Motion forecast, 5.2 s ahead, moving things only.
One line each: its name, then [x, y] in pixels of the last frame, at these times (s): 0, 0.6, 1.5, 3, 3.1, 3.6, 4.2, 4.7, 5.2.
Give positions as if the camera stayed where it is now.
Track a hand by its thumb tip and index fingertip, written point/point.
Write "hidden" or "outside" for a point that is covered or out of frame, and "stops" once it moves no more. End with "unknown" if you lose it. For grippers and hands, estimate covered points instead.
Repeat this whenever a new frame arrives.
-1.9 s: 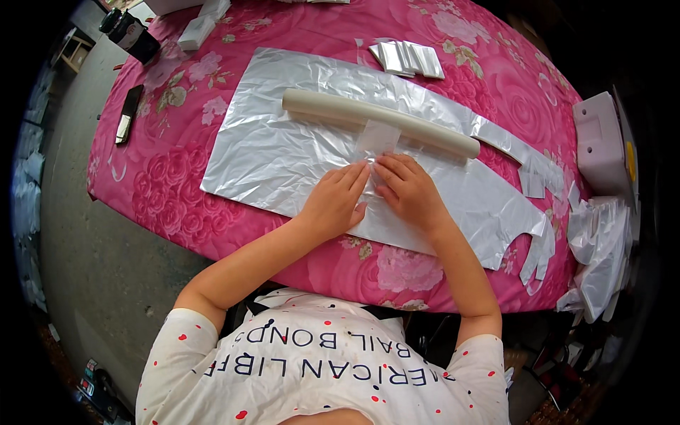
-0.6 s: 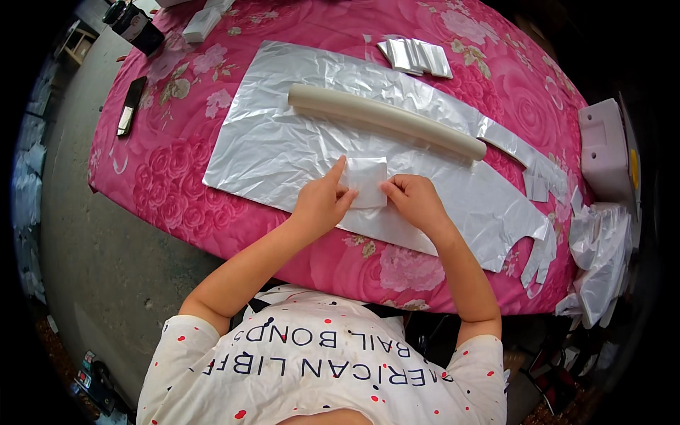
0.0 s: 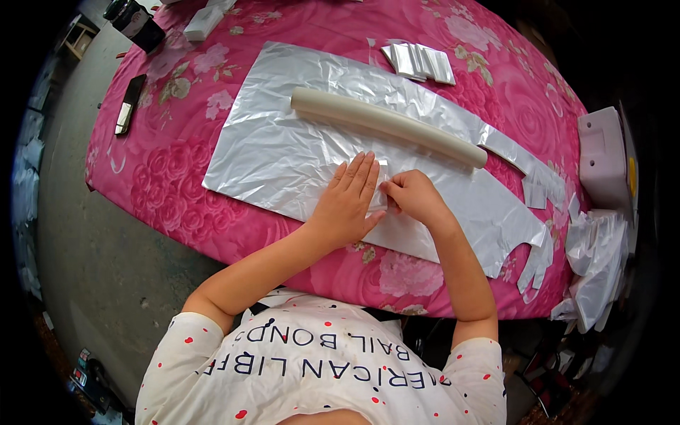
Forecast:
cream plastic tube: [391, 122] [391, 122] [391, 122] [391, 122] [391, 122] [412, 169] [444, 195] stops
folded translucent plastic bag: [377, 186] [373, 200] [259, 280] [447, 65] stops
translucent plastic bag with handles: [356, 147] [356, 147] [356, 147] [356, 147] [356, 147] [356, 147] [420, 170] [438, 175] [422, 181]
left hand: [379, 211]/[375, 162] [389, 224]/[370, 158] [269, 290]/[274, 286] [336, 223]/[344, 207] [332, 225]/[339, 209] [403, 238]/[406, 185] [428, 260]/[445, 223] [432, 259]/[448, 223] [398, 215]/[395, 211]
right hand: [383, 185]/[391, 201] [388, 207]/[397, 204] [259, 287]/[244, 245] [446, 78]/[462, 80] [438, 94]/[453, 88] [430, 256]/[447, 233] [533, 243]/[537, 240] [540, 249]/[544, 249] [390, 267]/[395, 230]

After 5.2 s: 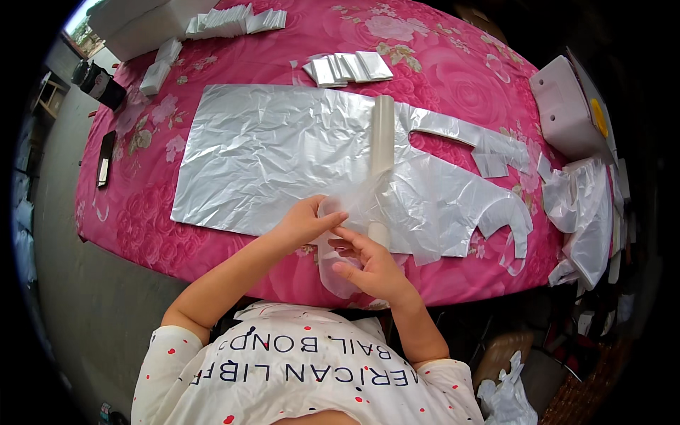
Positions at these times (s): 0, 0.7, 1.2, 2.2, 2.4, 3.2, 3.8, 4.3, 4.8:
cream plastic tube: [381, 183] [381, 183] [379, 189] [378, 190] [381, 191] [394, 196] stops
translucent plastic bag with handles: [340, 175] [342, 178] [339, 177] [343, 174] [343, 175] [347, 167] [351, 169] [341, 164] [340, 160]
left hand: [341, 214]/[341, 212] [330, 208]/[330, 208] [313, 217]/[311, 214] [302, 196]/[297, 201] [264, 176]/[263, 177] [375, 214]/[380, 183] [374, 216]/[377, 183] [374, 220]/[379, 184] [379, 214]/[384, 179]
right hand: [336, 263]/[335, 227] [482, 222]/[481, 218] [365, 272]/[385, 267] [452, 258]/[455, 262] [362, 274]/[382, 271] [376, 266]/[394, 272] [467, 127]/[462, 121] [383, 89]/[381, 70] [257, 208]/[251, 169]

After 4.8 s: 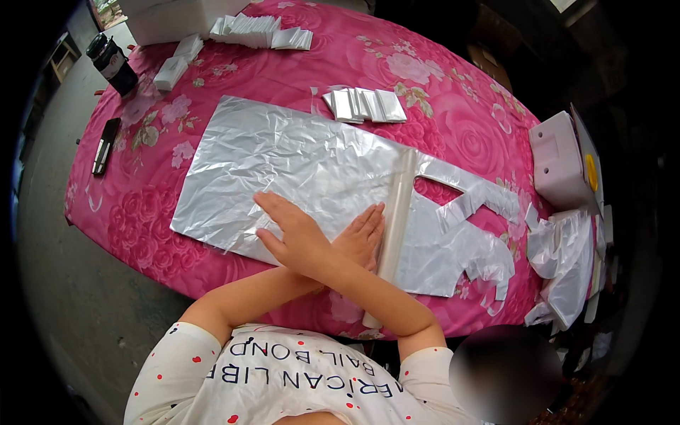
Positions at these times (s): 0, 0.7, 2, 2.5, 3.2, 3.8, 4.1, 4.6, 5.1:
cream plastic tube: [396, 234] [384, 239] [208, 195] [217, 200] [263, 202] [272, 229] [266, 264] [262, 271] [265, 275]
translucent plastic bag with handles: [340, 191] [337, 201] [214, 178] [221, 171] [269, 174] [285, 209] [278, 245] [272, 254] [291, 242]
left hand: [374, 250]/[384, 217] [354, 138]/[366, 151] [219, 274]/[185, 241] [197, 303]/[249, 281] [261, 309]/[278, 290] [253, 283]/[256, 288] [242, 313]/[244, 316] [239, 318]/[242, 321] [236, 323]/[240, 321]
right hand: [261, 234]/[260, 195] [360, 284]/[386, 244] [198, 177]/[208, 145] [211, 177]/[198, 166] [254, 203]/[248, 184] [263, 224]/[267, 213] [334, 171]/[332, 170] [315, 197]/[316, 200] [349, 175]/[348, 178]

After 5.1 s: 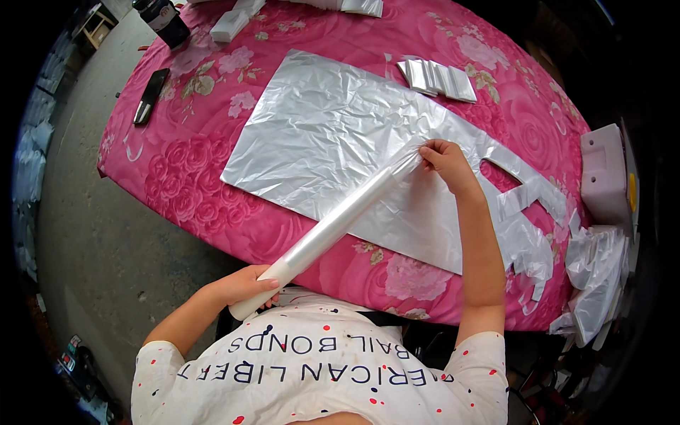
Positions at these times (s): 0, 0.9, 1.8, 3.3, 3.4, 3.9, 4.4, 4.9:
cream plastic tube: [320, 239] [380, 192] [492, 185] [410, 131] stops
translucent plastic bag with handles: [356, 207] [408, 168] [397, 178] [383, 222] [383, 223] [399, 180] [399, 172] [400, 171]
left hand: [280, 286]/[283, 285] [362, 243]/[378, 221] [369, 287]/[394, 241] [359, 269]/[377, 237] [357, 255]/[383, 220] [380, 201]/[381, 172] [383, 226]/[390, 183] [374, 200]/[389, 184]
right hand: [422, 149]/[420, 152] [444, 121]/[443, 126] [487, 209]/[499, 187] [394, 226]/[388, 210] [394, 224]/[389, 209] [405, 201]/[404, 202] [405, 197]/[413, 186] [415, 194]/[404, 175]

